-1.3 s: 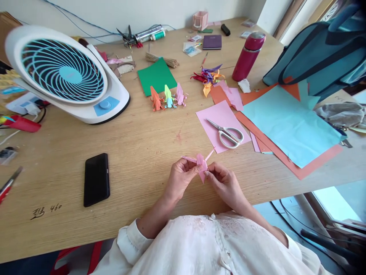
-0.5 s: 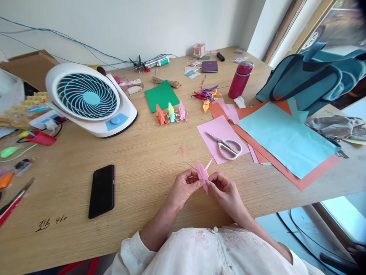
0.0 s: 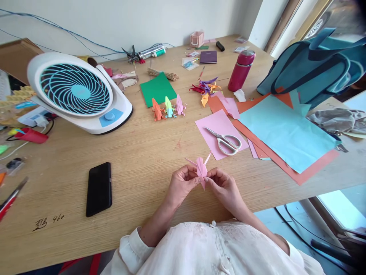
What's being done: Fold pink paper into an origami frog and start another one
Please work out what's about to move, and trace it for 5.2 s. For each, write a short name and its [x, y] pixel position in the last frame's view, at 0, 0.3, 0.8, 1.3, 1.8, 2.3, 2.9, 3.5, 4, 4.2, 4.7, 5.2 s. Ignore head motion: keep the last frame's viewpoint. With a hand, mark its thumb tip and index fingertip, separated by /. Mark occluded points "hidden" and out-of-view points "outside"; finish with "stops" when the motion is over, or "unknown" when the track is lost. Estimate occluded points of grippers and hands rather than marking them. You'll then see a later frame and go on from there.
pink origami frog: [201, 169] [201, 169] [196, 172] [199, 175] [198, 176] [198, 175] [203, 175] [201, 176] [202, 173] [201, 173] [200, 172] [203, 169]
left hand: [206, 178]/[201, 175] [202, 174]/[199, 172] [202, 171]/[197, 180] [207, 177]/[204, 181] [206, 176]/[204, 181] [203, 177]/[203, 177] [204, 179]/[201, 183] [203, 176]/[196, 184] [202, 175]/[198, 180] [201, 175]/[197, 181] [202, 175]/[198, 180] [203, 177]/[202, 176]

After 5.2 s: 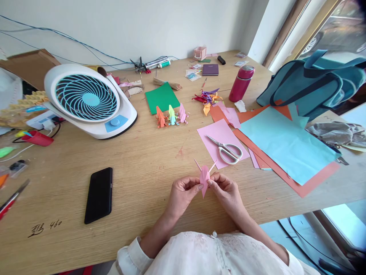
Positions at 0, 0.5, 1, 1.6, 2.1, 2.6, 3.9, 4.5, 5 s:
pink origami frog: [205, 177] [201, 173] [201, 174] [201, 171] [194, 170] [190, 169] [179, 164] [184, 138] [184, 130]
white-handled scissors: [225, 149] [225, 149] [225, 149] [225, 149] [225, 149] [225, 149] [225, 149] [223, 149] [219, 185]
left hand: [205, 185]/[204, 184] [202, 181]/[203, 185] [206, 183]/[205, 187] [204, 182]/[204, 188] [203, 182]/[202, 189] [198, 177]/[196, 183] [189, 169]/[185, 175] [197, 144]/[195, 150] [199, 138]/[199, 150]
right hand: [208, 181]/[209, 185] [203, 180]/[204, 184] [203, 180]/[203, 185] [207, 179]/[206, 183] [203, 187]/[204, 195] [201, 186]/[203, 192] [224, 168]/[222, 169] [228, 154]/[229, 154] [218, 194]/[213, 197]

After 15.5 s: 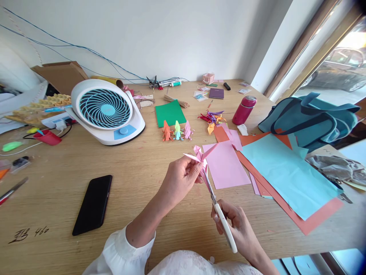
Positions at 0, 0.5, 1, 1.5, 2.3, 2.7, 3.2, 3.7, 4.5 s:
pink origami frog: [201, 160] [201, 159] [202, 161] [202, 160] [203, 161] [202, 161] [203, 160] [203, 162] [188, 180]
white-handled scissors: [217, 208] [218, 208] [217, 208] [217, 209] [217, 208] [217, 208] [217, 208] [217, 208] [232, 181]
left hand: [205, 164]/[203, 170] [205, 163]/[203, 170] [207, 164]/[204, 171] [207, 163]/[203, 170] [206, 164]/[205, 171] [205, 163]/[205, 170] [205, 164]/[204, 171] [205, 166]/[202, 172] [191, 182]/[188, 186]
right hand: [212, 214]/[217, 224] [211, 214]/[219, 225] [211, 214]/[215, 223] [211, 215]/[215, 224] [212, 215]/[213, 223] [212, 215]/[214, 223] [211, 216]/[213, 224] [210, 216]/[216, 225] [235, 191]/[237, 191]

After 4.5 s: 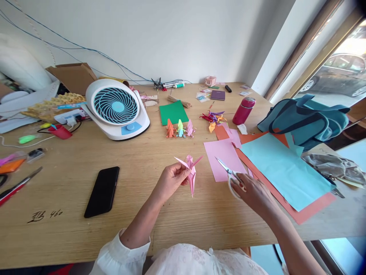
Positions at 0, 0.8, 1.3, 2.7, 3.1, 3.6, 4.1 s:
pink origami frog: [190, 170] [190, 185] [193, 183] [191, 198] stops
left hand: [193, 170]/[190, 175] [194, 185]/[192, 189] [189, 186]/[192, 187] [189, 204]/[194, 193] [190, 209]/[193, 195] [191, 211]/[195, 197] [187, 213]/[196, 197]
right hand: [233, 183]/[235, 183] [204, 183]/[202, 175] [198, 186]/[194, 184] [189, 197]/[190, 201] [200, 193]/[199, 182] [199, 199]/[197, 202] [201, 205]/[195, 203]

